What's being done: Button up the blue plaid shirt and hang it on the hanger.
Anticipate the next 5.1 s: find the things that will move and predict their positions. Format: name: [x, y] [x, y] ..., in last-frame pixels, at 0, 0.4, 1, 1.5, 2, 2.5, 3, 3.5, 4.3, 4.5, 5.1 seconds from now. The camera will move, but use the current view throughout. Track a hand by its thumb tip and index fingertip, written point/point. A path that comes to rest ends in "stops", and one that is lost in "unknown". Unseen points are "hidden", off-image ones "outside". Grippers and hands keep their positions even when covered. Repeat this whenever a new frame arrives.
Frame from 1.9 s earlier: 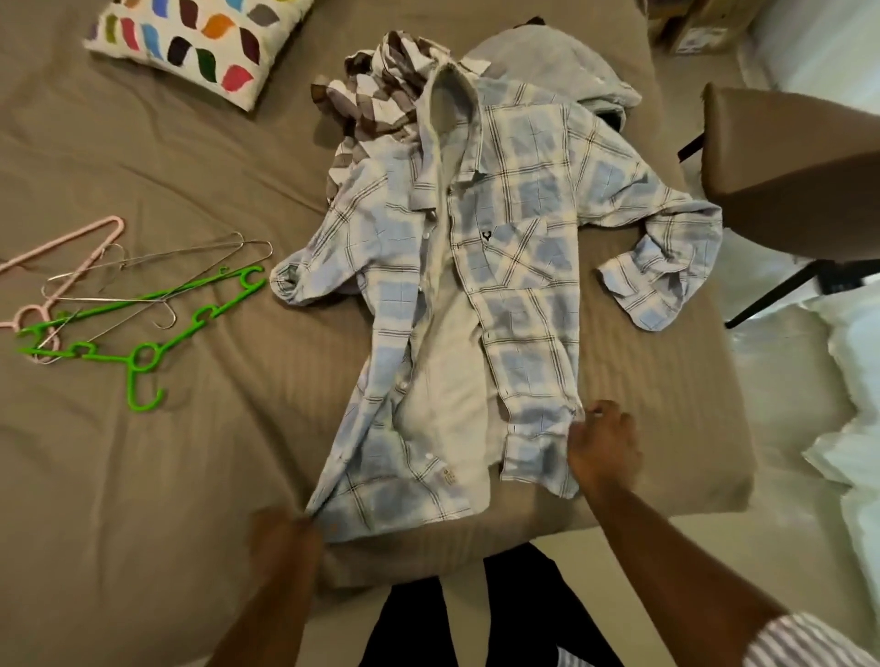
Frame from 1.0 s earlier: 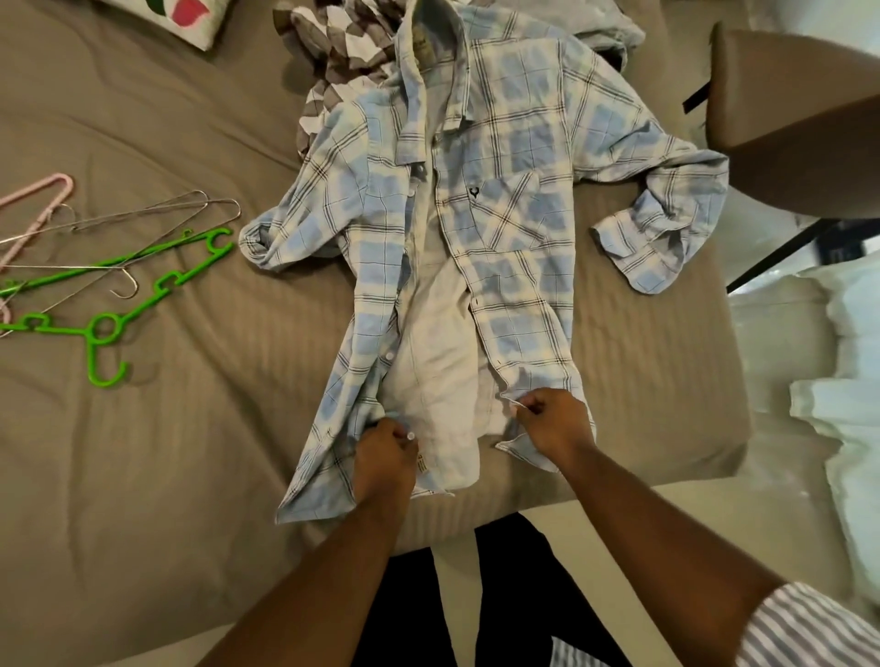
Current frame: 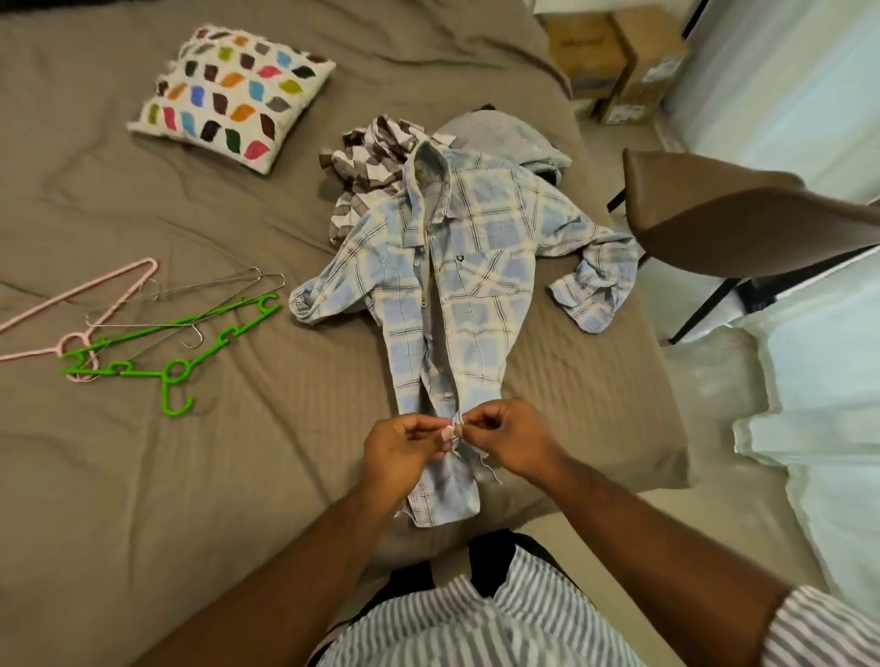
blue plaid shirt: [458, 309] [449, 315] [442, 323] [446, 323] [451, 328] [455, 325] [451, 323] [457, 320] [473, 313] stops
left hand: [450, 434]/[449, 426] [438, 445]/[436, 439] [435, 437]/[437, 436] [442, 421]/[444, 420] [448, 407]/[445, 404] [446, 408]/[444, 387] [437, 399]/[432, 381] [464, 410]/[455, 401] [497, 409]/[496, 398] [495, 413]/[499, 403] [488, 407]/[491, 404]
right hand: [462, 428]/[460, 429] [449, 447]/[444, 448] [439, 446]/[442, 446] [448, 429]/[449, 427] [456, 415]/[455, 416] [457, 407]/[451, 418] [455, 394]/[450, 404] [487, 406]/[479, 408] [497, 391]/[495, 402] [496, 389]/[498, 396] [507, 392]/[502, 412]

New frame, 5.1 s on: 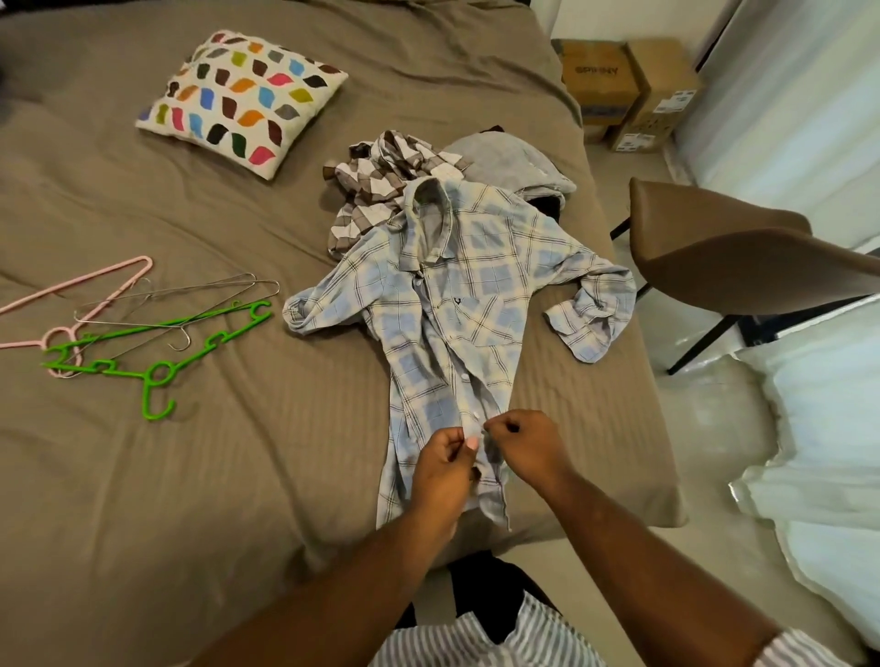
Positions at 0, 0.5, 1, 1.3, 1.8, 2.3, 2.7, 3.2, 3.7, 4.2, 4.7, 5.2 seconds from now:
blue plaid shirt: [463, 341] [467, 341] [464, 345] [466, 340] [467, 344] [468, 343] [463, 342] [462, 344] [462, 344] [465, 338] [480, 336] [488, 336]
left hand: [472, 438]/[475, 435] [462, 421]/[469, 414] [450, 418]/[460, 418] [454, 412]/[457, 410] [457, 411]/[459, 407] [463, 408]/[462, 405] [458, 407]/[458, 404] [464, 405]/[462, 409] [462, 410]/[457, 406] [464, 415]/[475, 408] [453, 400]/[462, 407] [461, 383]/[454, 370]
right hand: [493, 424]/[487, 444] [467, 421]/[473, 428] [483, 425]/[478, 407] [496, 423]/[497, 424] [486, 416]/[480, 417] [483, 420]/[475, 409] [476, 415]/[468, 408] [470, 420]/[470, 416] [469, 413]/[466, 420] [472, 380]/[493, 378] [486, 379]/[490, 395] [493, 391]/[492, 406]

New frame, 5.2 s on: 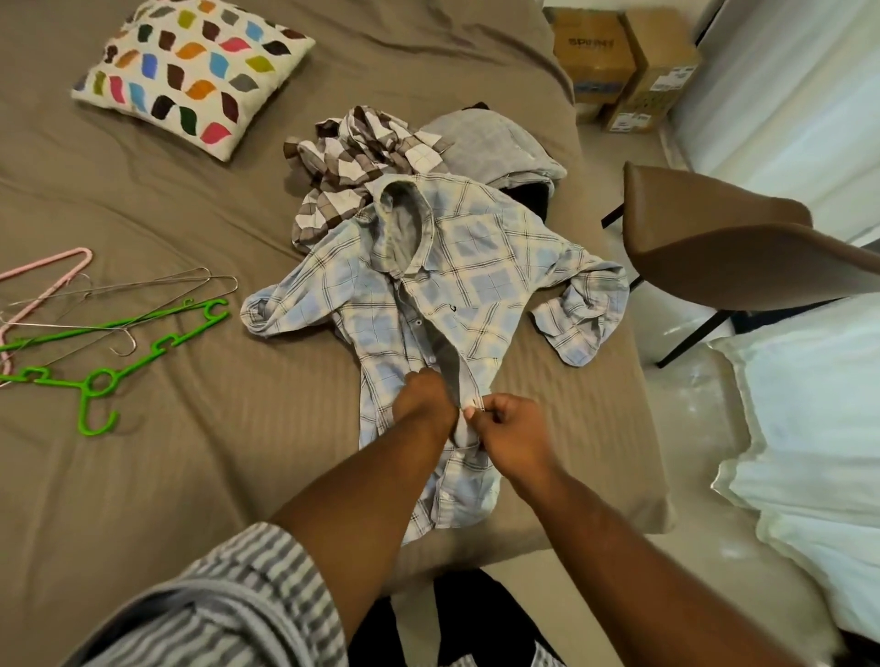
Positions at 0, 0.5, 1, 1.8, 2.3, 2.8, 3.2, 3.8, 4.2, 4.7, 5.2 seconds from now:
blue plaid shirt: [465, 344] [475, 336] [454, 356] [441, 363] [442, 364] [445, 360] [437, 354] [438, 341] [446, 348] [449, 356] [441, 355]
left hand: [436, 395]/[428, 379] [437, 394]/[428, 398] [456, 399]/[454, 390] [438, 404]/[437, 393] [444, 400]/[441, 395] [441, 402]/[442, 395] [454, 420]/[452, 417] [442, 351]/[437, 351] [434, 360]/[433, 358] [428, 367]/[424, 365] [427, 351]/[427, 353]
right hand: [469, 408]/[467, 425] [500, 393]/[497, 401] [463, 404]/[460, 404] [450, 407]/[443, 403] [446, 409]/[452, 411] [456, 404]/[447, 410] [434, 376]/[455, 345] [450, 364]/[450, 359] [453, 384]/[462, 364] [465, 373]/[460, 372] [456, 358]/[454, 352]

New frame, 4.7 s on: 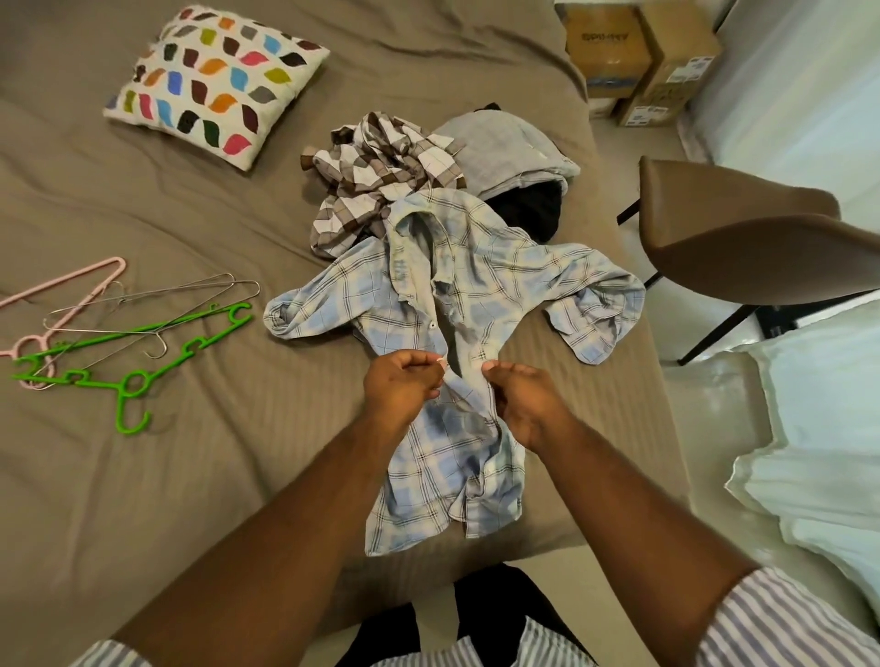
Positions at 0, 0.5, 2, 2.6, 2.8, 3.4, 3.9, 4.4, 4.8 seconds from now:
blue plaid shirt: [465, 355] [456, 354] [449, 344] [447, 357] [446, 368] [455, 372] [455, 377] [452, 377] [447, 386]
left hand: [444, 365]/[440, 364] [443, 350]/[443, 352] [439, 347]/[445, 354] [460, 385]/[463, 397] [467, 401]/[467, 411] [451, 380]/[449, 377] [449, 384]/[450, 385] [445, 387]/[449, 388] [436, 387]/[440, 388]
right hand: [480, 371]/[475, 370] [472, 357]/[470, 351] [449, 356]/[453, 363] [449, 342]/[473, 338] [460, 371]/[475, 377] [459, 386]/[457, 384] [468, 388]/[466, 382] [458, 387]/[456, 381] [458, 387]/[452, 391]

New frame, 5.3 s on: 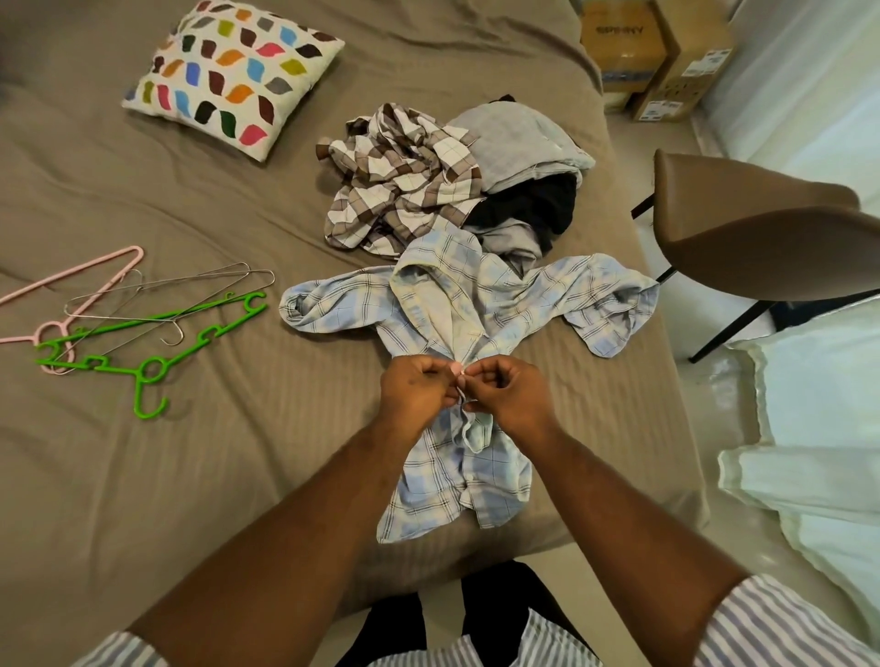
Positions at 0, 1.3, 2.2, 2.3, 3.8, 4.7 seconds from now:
blue plaid shirt: [461, 374] [460, 363] [461, 377] [459, 377] [455, 394] [455, 399]
right hand: [462, 381]/[468, 379] [471, 372]/[469, 373] [467, 360]/[468, 361] [464, 366]/[468, 366] [463, 354]/[466, 355] [457, 359]/[455, 356]

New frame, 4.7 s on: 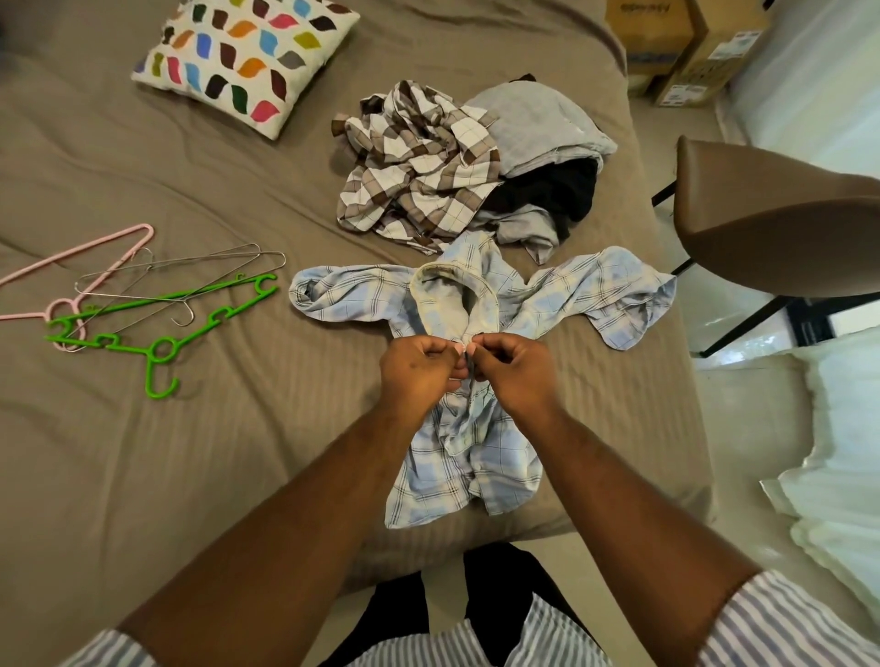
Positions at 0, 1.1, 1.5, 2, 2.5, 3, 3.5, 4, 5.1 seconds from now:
blue plaid shirt: [470, 388] [468, 387] [469, 393] [482, 401] [477, 391] [471, 370] [455, 379] [424, 405] [456, 368]
left hand: [457, 346]/[458, 353] [448, 335]/[454, 350] [447, 342]/[452, 350] [483, 372]/[489, 377] [453, 345]/[445, 346] [464, 294]/[432, 283] [440, 328]/[452, 291] [410, 378]/[416, 373] [358, 305]/[371, 279]
right hand: [474, 347]/[472, 345] [459, 346]/[464, 345] [461, 348]/[466, 352] [475, 347]/[478, 360] [500, 346]/[503, 368] [496, 296]/[487, 299] [473, 312]/[472, 280] [435, 364]/[434, 355] [542, 320]/[526, 297]

